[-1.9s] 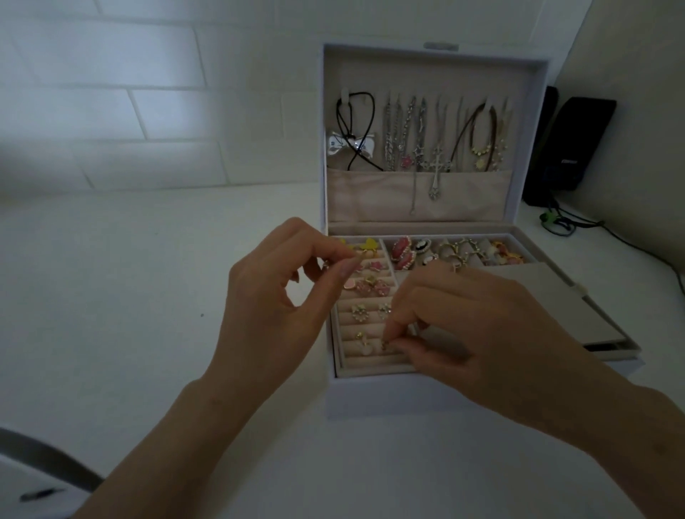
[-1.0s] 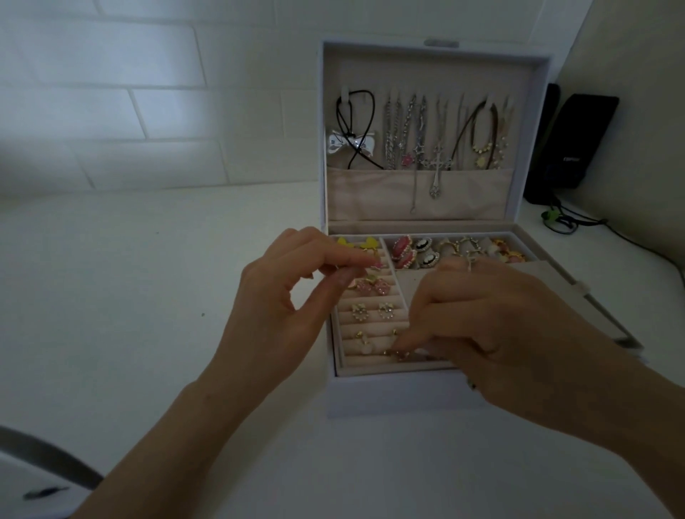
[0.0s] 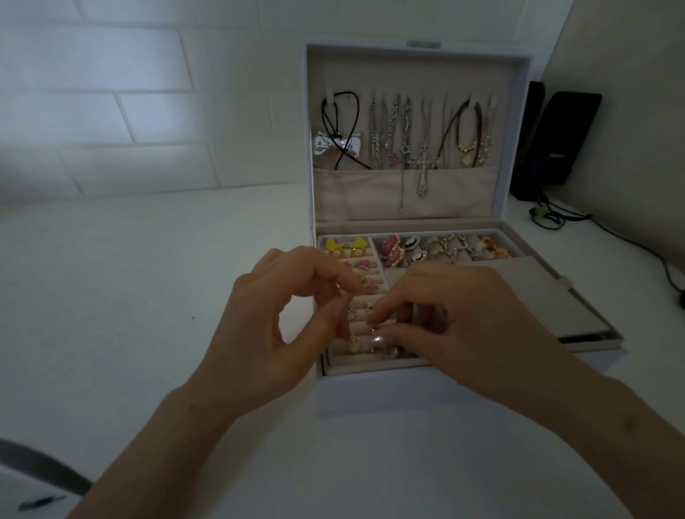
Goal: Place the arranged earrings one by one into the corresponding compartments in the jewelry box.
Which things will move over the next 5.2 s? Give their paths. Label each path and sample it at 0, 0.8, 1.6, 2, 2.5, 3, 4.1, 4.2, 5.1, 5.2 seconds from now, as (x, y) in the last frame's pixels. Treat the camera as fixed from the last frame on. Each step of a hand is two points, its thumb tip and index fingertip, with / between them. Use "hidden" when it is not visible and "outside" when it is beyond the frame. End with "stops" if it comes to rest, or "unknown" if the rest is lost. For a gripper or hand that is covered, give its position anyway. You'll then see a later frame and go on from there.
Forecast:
left hand: (350, 292)/(362, 289) (349, 300)/(358, 302) (316, 256)/(321, 251) (339, 279)/(352, 274) (346, 298)/(360, 291) (359, 303)/(364, 294) (345, 294)/(352, 287) (345, 294)/(351, 289) (359, 294)/(370, 293) (354, 278)/(363, 263)
right hand: (372, 336)/(368, 328) (371, 343)/(368, 335) (348, 327)/(358, 354) (379, 300)/(369, 325) (393, 299)/(387, 321) (393, 303)/(390, 325) (379, 316)/(369, 324) (380, 312)/(370, 324) (395, 299)/(405, 329) (401, 286)/(385, 306)

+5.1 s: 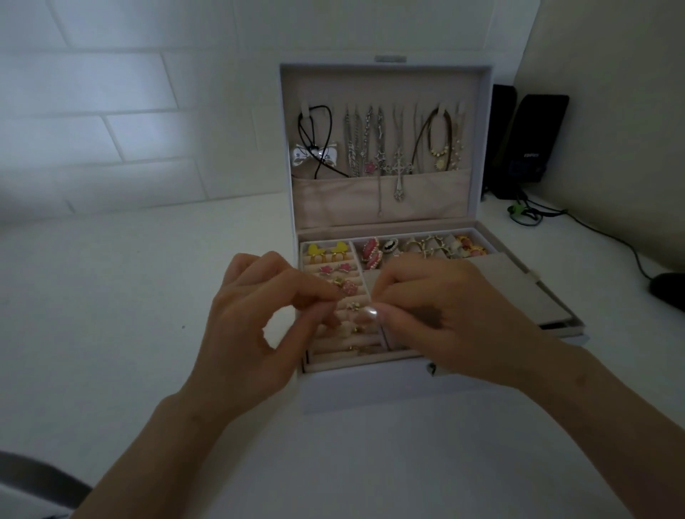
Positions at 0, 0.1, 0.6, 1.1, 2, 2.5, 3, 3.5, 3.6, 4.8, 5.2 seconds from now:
gold earring with clear crystal: hidden hidden (346, 301) (288, 297) (349, 299) (346, 305) (338, 327) (338, 314) (339, 312) (339, 320) (342, 320)
left hand: (333, 295)/(344, 294) (326, 281)/(334, 267) (349, 289)/(354, 279) (289, 273)/(293, 277) (340, 304)/(338, 292) (350, 311)/(340, 306) (332, 335)/(330, 328) (358, 339)/(341, 314) (359, 337)/(351, 314) (366, 331)/(341, 328) (344, 326)/(342, 335)
right hand: (366, 299)/(381, 327) (370, 286)/(360, 306) (352, 313)/(354, 276) (348, 326)/(319, 327) (330, 324)/(349, 284) (351, 305)/(340, 292) (347, 313)/(340, 304) (344, 303)/(346, 305) (345, 302)/(345, 304) (348, 304)/(347, 308) (351, 313)/(350, 308)

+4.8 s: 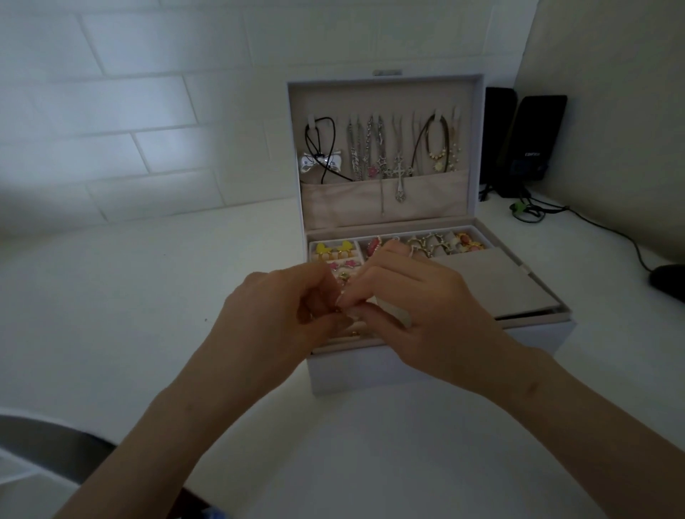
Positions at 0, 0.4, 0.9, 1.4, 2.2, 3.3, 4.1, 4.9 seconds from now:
gold earring with clear crystal: (341, 307) (344, 307) (335, 312) (335, 322) (340, 334) (347, 335) (341, 336) (341, 336)
left hand: (365, 317)/(344, 314) (347, 313)/(344, 320) (354, 330)/(344, 320) (344, 331)/(338, 325) (263, 339)/(326, 338) (284, 335)/(343, 332) (292, 326)/(338, 319) (308, 303)/(338, 283)
right hand: (350, 294)/(350, 297) (353, 301)/(352, 298) (345, 308)/(347, 306) (347, 318)/(347, 315) (355, 324)/(342, 331) (365, 325)/(346, 328) (376, 310)/(360, 314) (386, 292)/(362, 285)

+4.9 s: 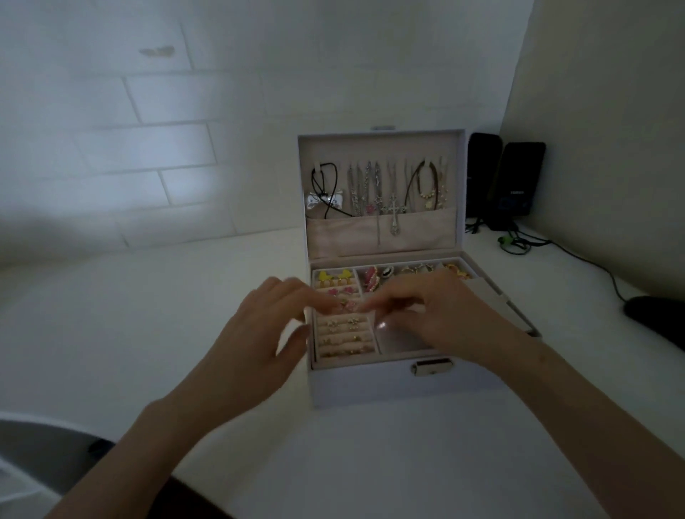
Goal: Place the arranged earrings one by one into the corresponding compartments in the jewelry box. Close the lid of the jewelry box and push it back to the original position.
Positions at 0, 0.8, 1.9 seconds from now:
pale lavender jewelry box: (393, 273) (398, 277) (421, 327)
left hand: (310, 325)/(337, 308) (294, 173)/(309, 194) (323, 350)/(324, 325)
right hand: (379, 317)/(358, 311) (482, 157)/(448, 191) (521, 309)/(508, 309)

